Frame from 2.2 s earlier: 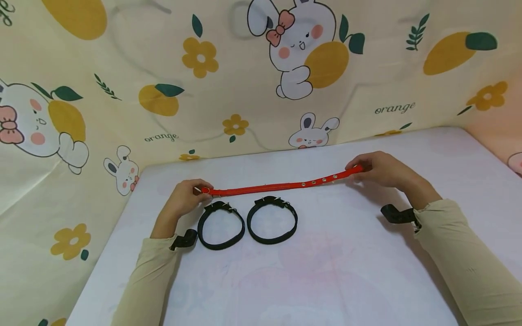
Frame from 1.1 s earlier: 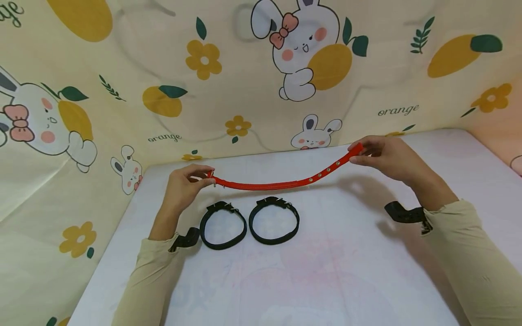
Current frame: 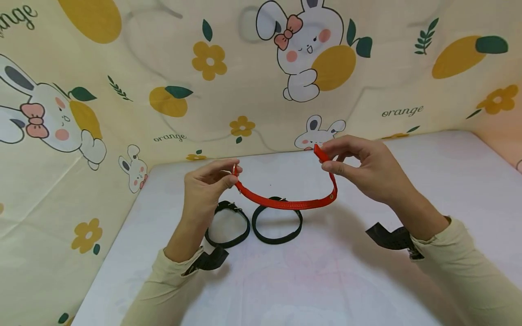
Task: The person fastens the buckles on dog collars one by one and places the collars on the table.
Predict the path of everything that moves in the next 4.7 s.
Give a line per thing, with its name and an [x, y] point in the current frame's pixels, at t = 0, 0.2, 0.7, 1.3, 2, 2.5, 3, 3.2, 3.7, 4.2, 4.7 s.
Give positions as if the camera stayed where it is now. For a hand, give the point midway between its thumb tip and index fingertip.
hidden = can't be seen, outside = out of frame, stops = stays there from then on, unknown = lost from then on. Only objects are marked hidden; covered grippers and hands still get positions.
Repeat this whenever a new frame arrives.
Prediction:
red dog collar: [292, 205] [294, 203] [296, 205] [293, 209] [291, 205] [291, 205] [289, 210] [289, 209] [284, 195] stops
left hand: [243, 169] [247, 171] [260, 179] [270, 186] [278, 194] [279, 195] [279, 196] [279, 195] [263, 182] [265, 183] [269, 186]
right hand: [325, 159] [319, 166] [307, 177] [297, 190] [292, 198] [290, 197] [287, 200] [287, 199] [296, 188] [298, 189] [296, 192]

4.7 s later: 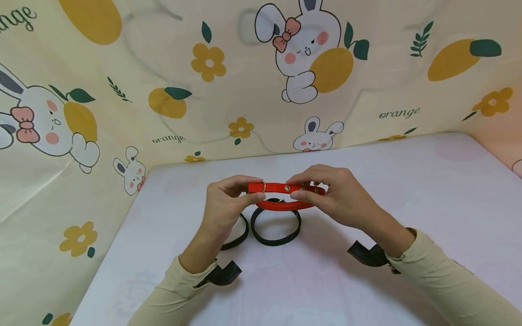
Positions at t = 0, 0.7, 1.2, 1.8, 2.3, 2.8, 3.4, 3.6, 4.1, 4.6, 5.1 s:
red dog collar: [285, 197] [286, 200] [284, 203] [287, 201] [284, 201] [283, 203] [283, 213] [285, 211] [285, 203] [286, 198] [288, 195]
left hand: [268, 186] [275, 191] [279, 192] [276, 187] [277, 191] [277, 189] [275, 189] [276, 189] [281, 194] [277, 191] [277, 190]

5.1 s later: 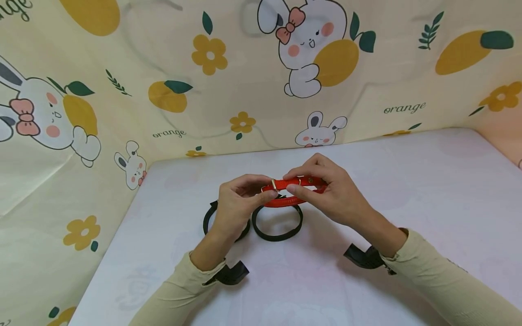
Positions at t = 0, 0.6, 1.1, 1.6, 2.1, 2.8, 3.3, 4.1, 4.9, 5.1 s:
left hand: [279, 186] [279, 183] [276, 180] [281, 185] [277, 181] [281, 183] [279, 184] [269, 175] [282, 183] [280, 182]

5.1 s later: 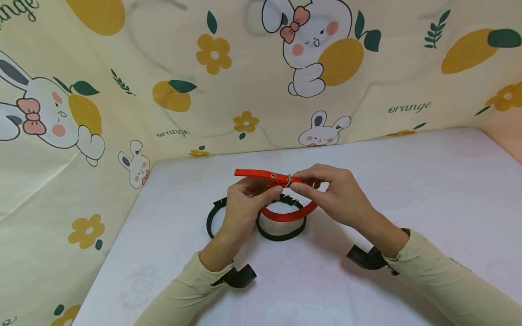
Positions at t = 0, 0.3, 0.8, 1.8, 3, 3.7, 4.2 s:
red dog collar: [287, 197] [286, 196] [283, 193] [285, 184] [281, 189] stops
left hand: [284, 182] [281, 180] [273, 175] [270, 175] [288, 190] stops
right hand: [296, 185] [295, 185] [296, 183] [308, 173] [295, 191] stops

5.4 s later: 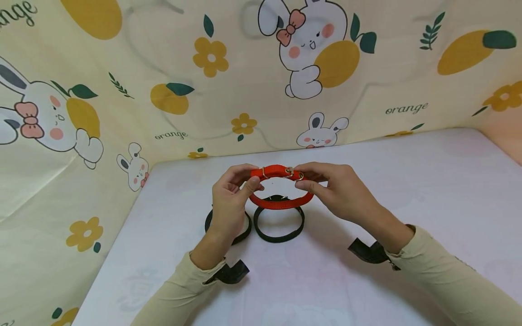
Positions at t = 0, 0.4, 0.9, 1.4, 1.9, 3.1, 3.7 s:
red dog collar: [281, 187] [289, 186] [281, 180] [288, 185] [296, 187] [307, 180] [309, 183]
left hand: [263, 172] [271, 179] [259, 169] [270, 177] [279, 188] [295, 179] [296, 181]
right hand: [298, 181] [304, 172] [306, 180] [310, 178] [319, 184] [326, 177] [327, 182]

